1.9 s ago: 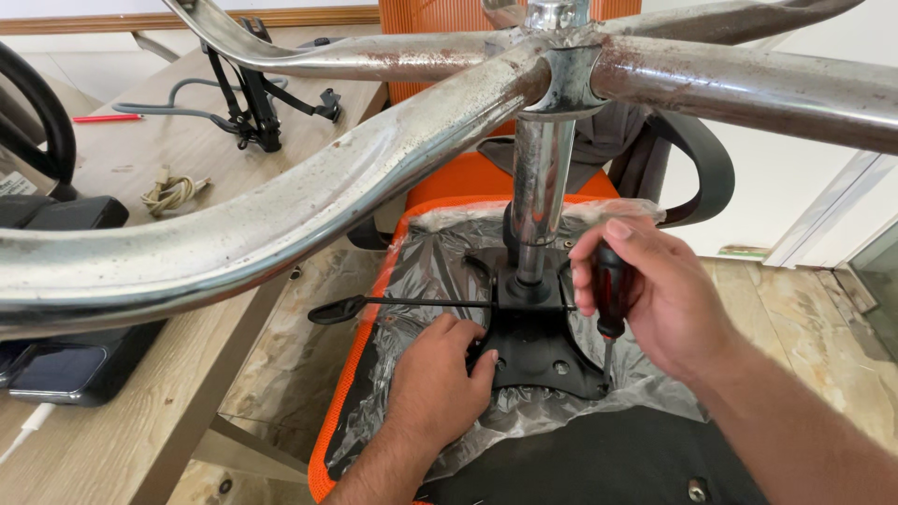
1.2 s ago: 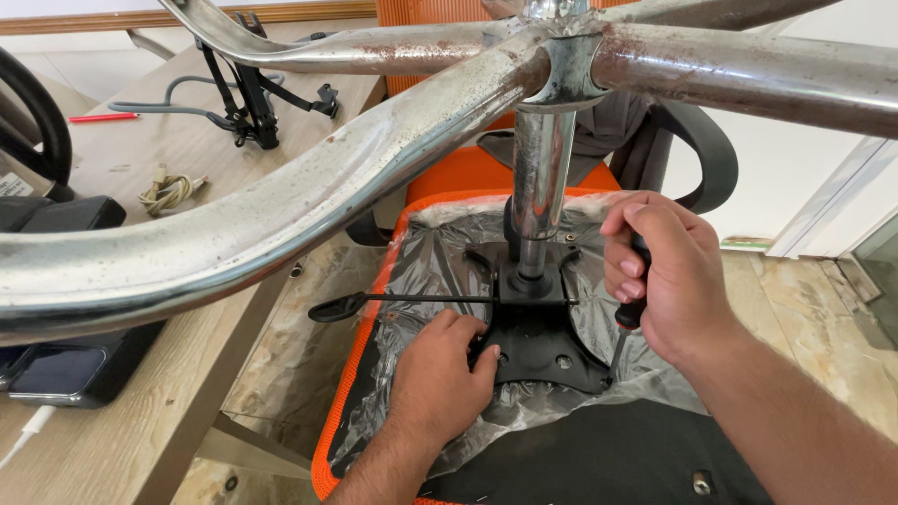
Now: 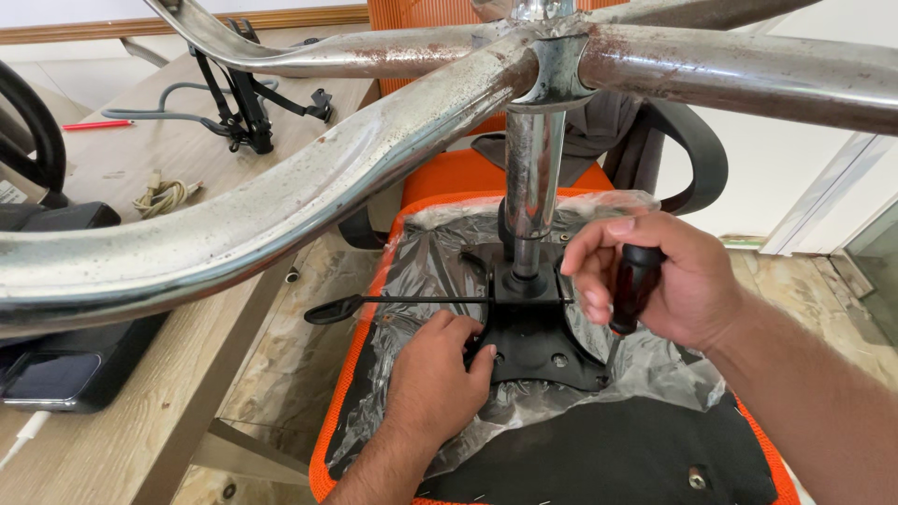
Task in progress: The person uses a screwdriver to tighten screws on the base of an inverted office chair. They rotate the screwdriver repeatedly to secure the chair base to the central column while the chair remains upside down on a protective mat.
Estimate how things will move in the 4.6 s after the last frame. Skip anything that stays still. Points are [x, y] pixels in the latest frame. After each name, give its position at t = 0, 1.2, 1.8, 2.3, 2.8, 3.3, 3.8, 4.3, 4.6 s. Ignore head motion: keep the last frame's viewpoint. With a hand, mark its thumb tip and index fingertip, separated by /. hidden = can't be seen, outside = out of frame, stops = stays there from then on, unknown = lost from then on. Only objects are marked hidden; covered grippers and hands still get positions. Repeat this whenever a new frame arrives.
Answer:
right hand: [614, 228]/[582, 270] [618, 210]/[603, 261] [615, 209]/[602, 261] [608, 204]/[595, 258] [610, 206]/[599, 255] [594, 225]/[565, 265] [610, 217]/[594, 265] [605, 216]/[593, 260] [596, 220]/[581, 262]

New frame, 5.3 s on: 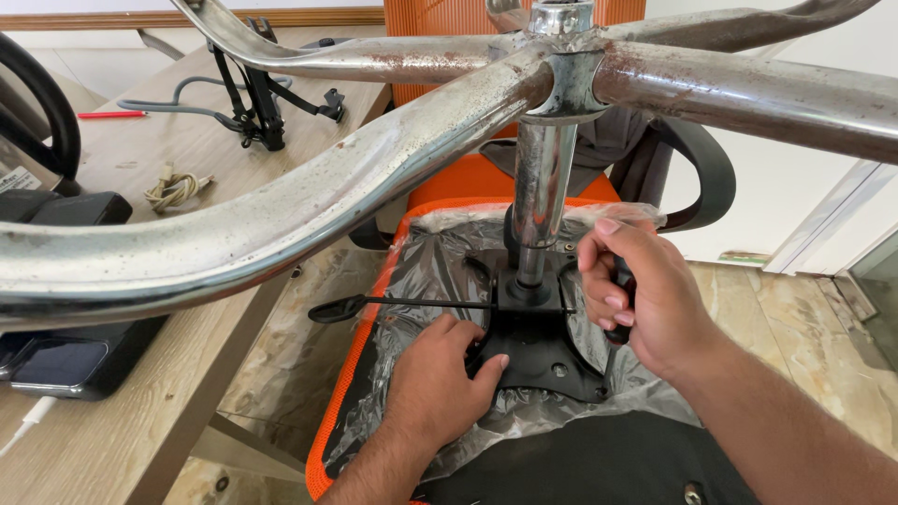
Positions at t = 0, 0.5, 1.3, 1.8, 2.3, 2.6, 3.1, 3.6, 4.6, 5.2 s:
black and red screwdriver: [619, 320] [616, 319] [613, 320] [625, 320] [629, 321] [633, 320] [615, 315] [626, 320] [634, 306] [620, 314]
right hand: [612, 224]/[594, 264] [610, 223]/[596, 266] [602, 230]/[596, 273] [613, 245]/[618, 293] [624, 246]/[628, 288] [628, 255]/[635, 294] [609, 226]/[600, 263] [622, 242]/[628, 285] [640, 211]/[606, 252] [601, 238]/[575, 275]

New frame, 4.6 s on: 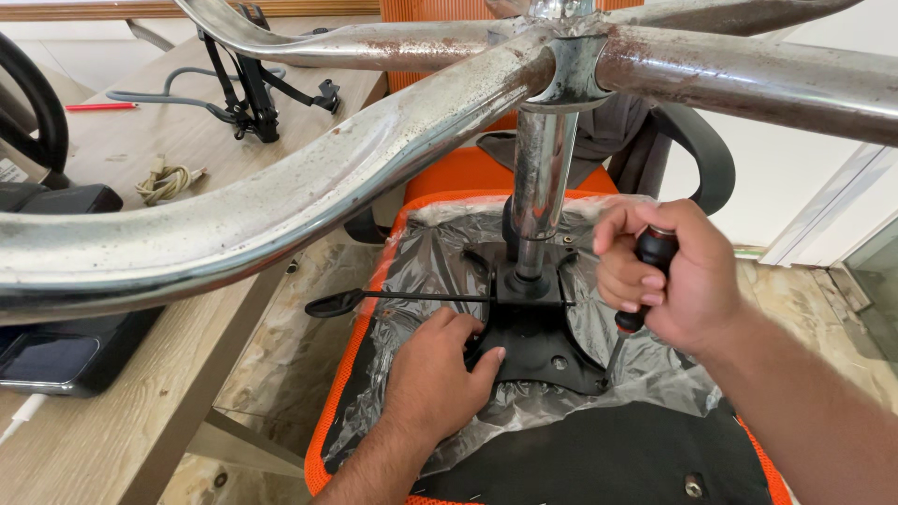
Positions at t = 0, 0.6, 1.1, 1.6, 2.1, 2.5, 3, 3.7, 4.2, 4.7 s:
black and red screwdriver: [637, 299] [623, 307] [621, 305] [625, 306] [641, 303] [635, 316] [618, 313] [626, 295] [625, 299] [620, 307]
right hand: [643, 203]/[608, 245] [603, 230]/[577, 268] [614, 213]/[604, 248] [611, 224]/[622, 257] [650, 208]/[656, 244] [630, 244]/[651, 272] [604, 236]/[579, 258] [618, 190]/[577, 234] [624, 207]/[594, 240] [587, 228]/[548, 257]

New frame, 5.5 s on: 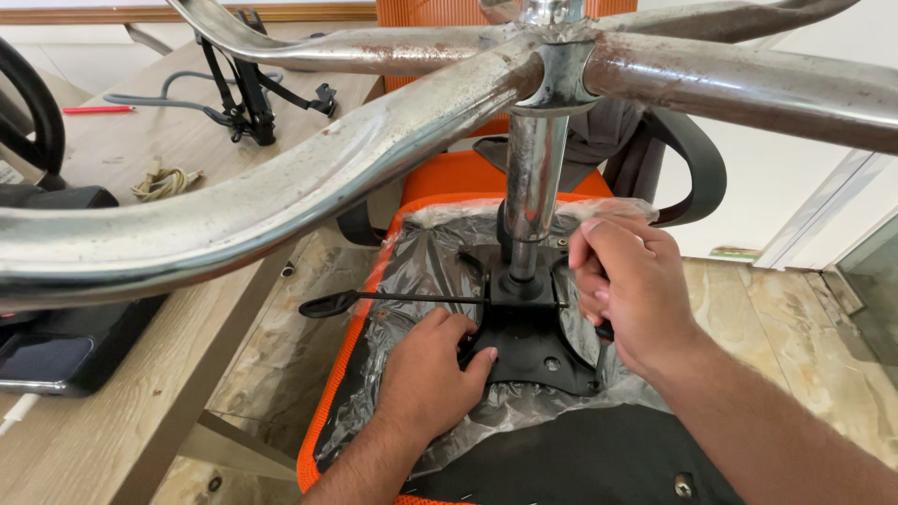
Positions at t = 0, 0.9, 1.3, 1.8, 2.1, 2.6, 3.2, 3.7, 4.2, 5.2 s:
black and red screwdriver: [608, 311] [613, 301] [623, 299] [628, 305] [619, 305] [512, 283] [469, 297] [462, 303] [452, 308] [460, 302]
left hand: [490, 355]/[472, 334] [491, 351]/[473, 332] [491, 354]/[473, 334] [479, 355]/[474, 333] [461, 349]/[472, 332] [454, 386]/[453, 369] [441, 385]/[448, 369] [455, 383]/[452, 367] stops
right hand: [595, 229]/[588, 267] [607, 210]/[605, 247] [613, 221]/[576, 239] [661, 202]/[637, 249] [620, 216]/[600, 266] [541, 198]/[512, 238] [482, 227]/[462, 268] [461, 234]/[445, 266] [444, 243]/[435, 292] [463, 222]/[445, 272]

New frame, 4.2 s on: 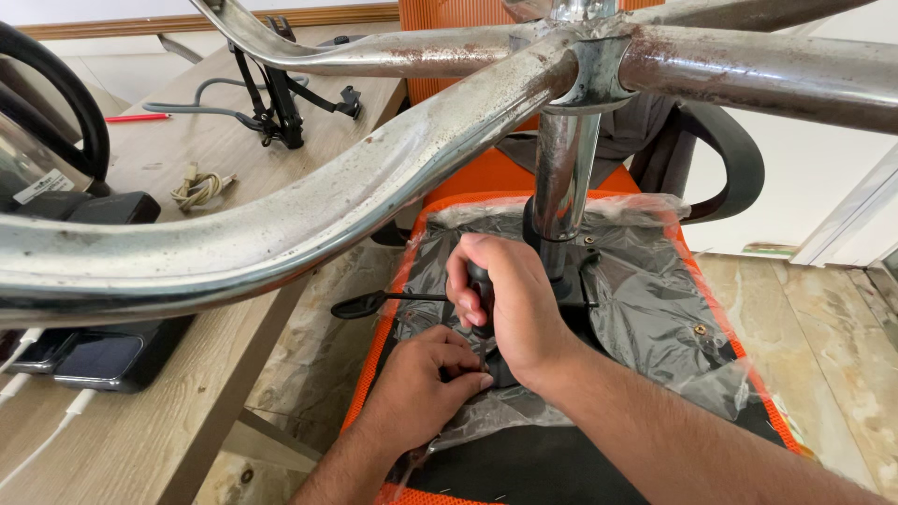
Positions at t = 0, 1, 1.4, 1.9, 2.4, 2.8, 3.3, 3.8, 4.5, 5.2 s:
black and red screwdriver: [481, 309] [489, 302] [491, 300] [487, 297] [487, 300] [511, 244] [505, 238] [502, 233] [486, 229] [618, 264]
left hand: [486, 384]/[480, 371] [484, 384]/[476, 368] [487, 377]/[479, 366] [487, 382]/[480, 369] [487, 385]/[475, 371] [493, 392]/[479, 377] [492, 390]/[478, 376] [485, 393]/[477, 376] [485, 388]/[475, 379] [488, 328]/[463, 295]
right hand: [472, 243]/[463, 292] [491, 222]/[472, 272] [495, 219]/[475, 252] [502, 212]/[467, 254] [514, 215]/[468, 258] [589, 134]/[495, 187] [525, 99]/[482, 165] [504, 105]/[469, 163] [492, 97]/[467, 155] [621, 180]/[613, 188]

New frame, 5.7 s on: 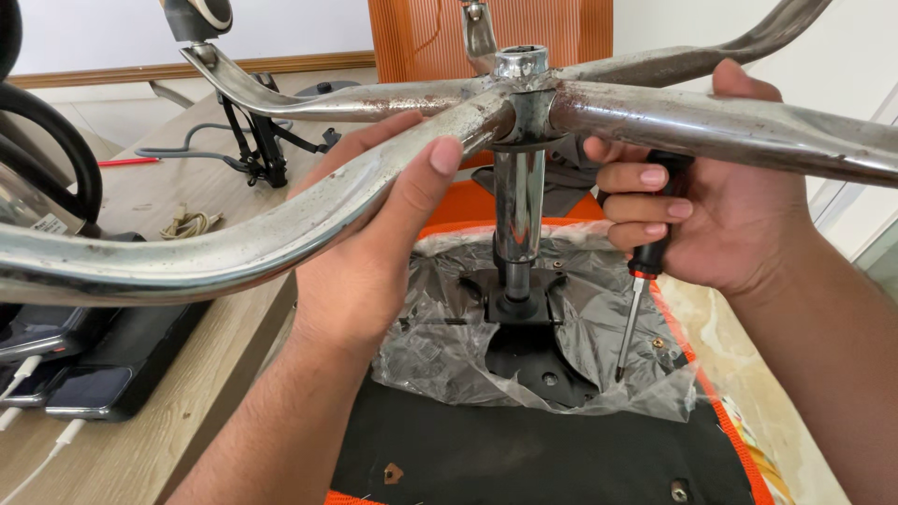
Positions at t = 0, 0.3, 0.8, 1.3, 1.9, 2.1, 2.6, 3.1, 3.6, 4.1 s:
black and red screwdriver: [647, 262] [657, 268] [650, 271] [629, 327] [543, 377] [546, 391] [551, 380] [555, 361] [525, 333] [528, 318]
clear plastic sheet: [530, 330] [530, 330] [530, 330] [523, 337] [514, 343] [514, 346] [519, 342] [510, 339] [511, 344] [506, 346]
left hand: [450, 158]/[423, 121] [431, 167]/[416, 123] [424, 169]/[411, 129] [469, 379]/[447, 330] [456, 384]/[427, 411] [422, 404]/[386, 398] [437, 387]/[383, 327] [447, 417]/[375, 353] [448, 438]/[463, 402] [459, 404]/[448, 386]
right hand: [740, 57]/[600, 152] [725, 79]/[597, 158] [700, 85]/[578, 164] [555, 252]/[551, 273] [519, 419]/[525, 394] [532, 452]/[532, 410] [534, 427]/[540, 397] [543, 414]/[543, 363] [489, 355]/[504, 344] [511, 256]/[508, 274]

